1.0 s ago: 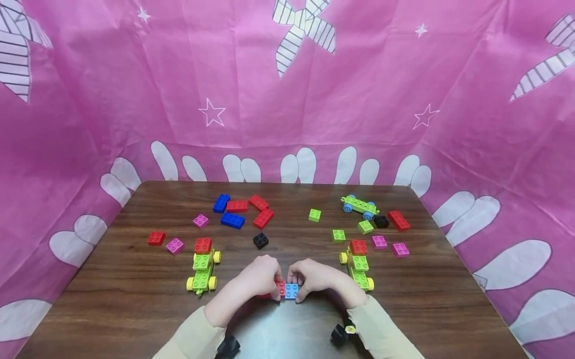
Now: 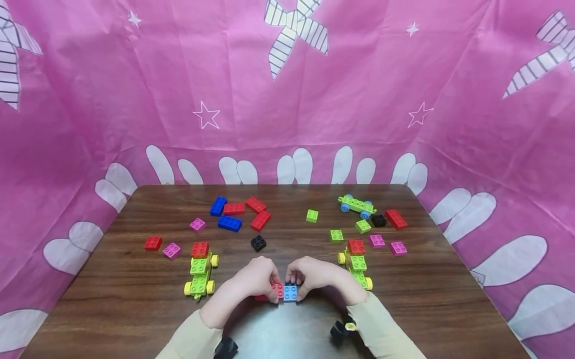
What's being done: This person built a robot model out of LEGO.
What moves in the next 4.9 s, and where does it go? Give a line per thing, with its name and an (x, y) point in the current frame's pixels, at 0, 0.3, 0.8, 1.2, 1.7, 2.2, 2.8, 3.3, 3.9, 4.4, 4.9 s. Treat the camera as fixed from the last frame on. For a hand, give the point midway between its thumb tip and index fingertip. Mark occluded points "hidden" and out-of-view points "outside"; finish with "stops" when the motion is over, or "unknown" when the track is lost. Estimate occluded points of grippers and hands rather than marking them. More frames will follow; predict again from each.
red rectangular brick: (261, 220) (261, 220) (261, 220) (261, 220) (260, 220) (259, 222) (264, 223) (268, 223) (268, 225) (268, 216) (277, 227)
right hand: (297, 294) (290, 266) (276, 225) (266, 220) (262, 222) (261, 225) (266, 227) (270, 227) (270, 228) (269, 219) (276, 232)

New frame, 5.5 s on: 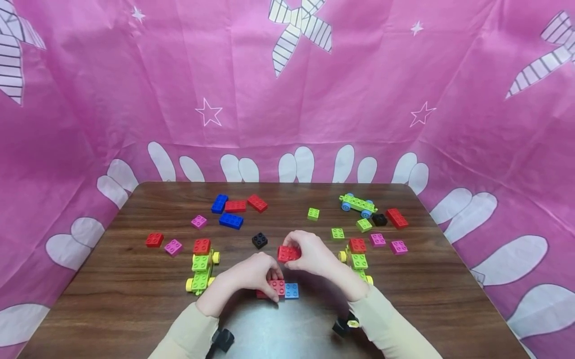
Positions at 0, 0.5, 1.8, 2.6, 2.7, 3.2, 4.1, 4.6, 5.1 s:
red rectangular brick: (290, 254) (296, 275) (295, 286) stops
right hand: (290, 259) (298, 282) (295, 294) stops

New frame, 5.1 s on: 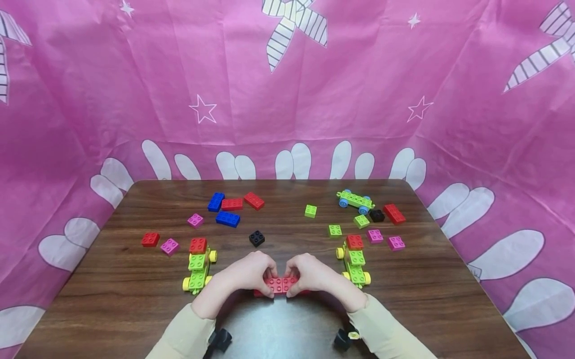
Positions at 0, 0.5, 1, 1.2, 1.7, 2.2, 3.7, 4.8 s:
joined red and light blue bricks: (275, 286) (273, 286) (272, 287) (272, 287) (272, 286) (269, 286) (267, 257) (275, 252)
left hand: (280, 293) (273, 291) (265, 292) (265, 293) (265, 293) (265, 293) (247, 250) (202, 242)
right hand: (292, 292) (290, 291) (281, 295) (278, 295) (276, 295) (274, 294) (268, 263) (276, 259)

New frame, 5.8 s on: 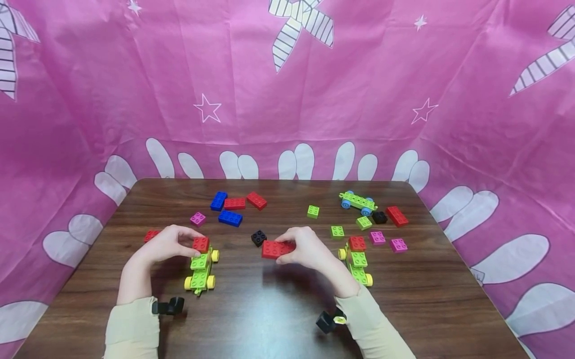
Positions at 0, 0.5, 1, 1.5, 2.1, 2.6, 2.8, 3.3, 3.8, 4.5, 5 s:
green yellow-wheeled car with red brick: (201, 265) (211, 267) (242, 274) (259, 280) (269, 282) stops
left hand: (204, 249) (216, 249) (249, 259) (266, 265) (275, 269) stops

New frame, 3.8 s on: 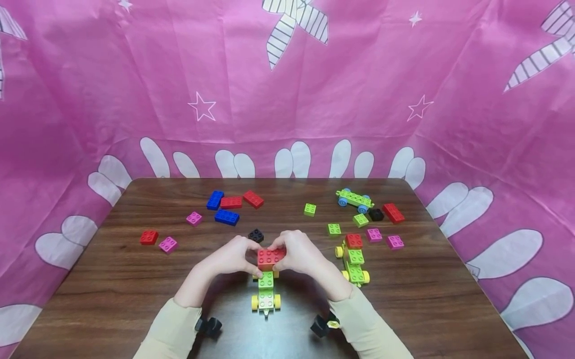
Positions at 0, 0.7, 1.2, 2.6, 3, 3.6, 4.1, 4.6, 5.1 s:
left hand: (271, 271) (271, 271) (272, 271) (271, 271) (270, 271) (274, 260) (288, 254) (304, 254) (309, 255)
right hand: (274, 264) (275, 265) (275, 265) (275, 266) (274, 264) (289, 246) (321, 232) (342, 232) (353, 240)

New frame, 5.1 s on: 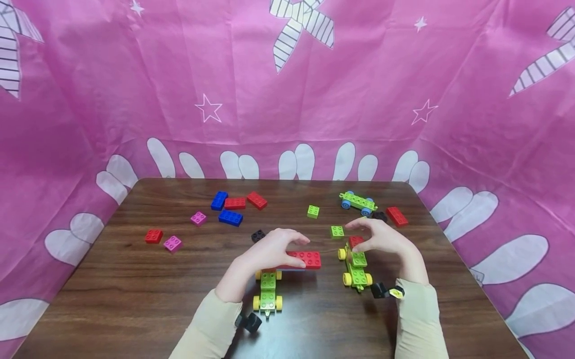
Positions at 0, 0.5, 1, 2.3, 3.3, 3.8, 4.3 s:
red rectangular brick: (307, 259) (308, 260) (307, 259) (305, 252) (304, 246) stops
joined red and light blue bricks: (289, 256) (292, 256) (292, 256) (287, 250) (287, 246) stops
green yellow-wheeled car with red brick: (358, 263) (358, 263) (357, 263) (327, 265) (312, 273) stops
right hand: (356, 242) (361, 248) (362, 249) (330, 249) (314, 258) stops

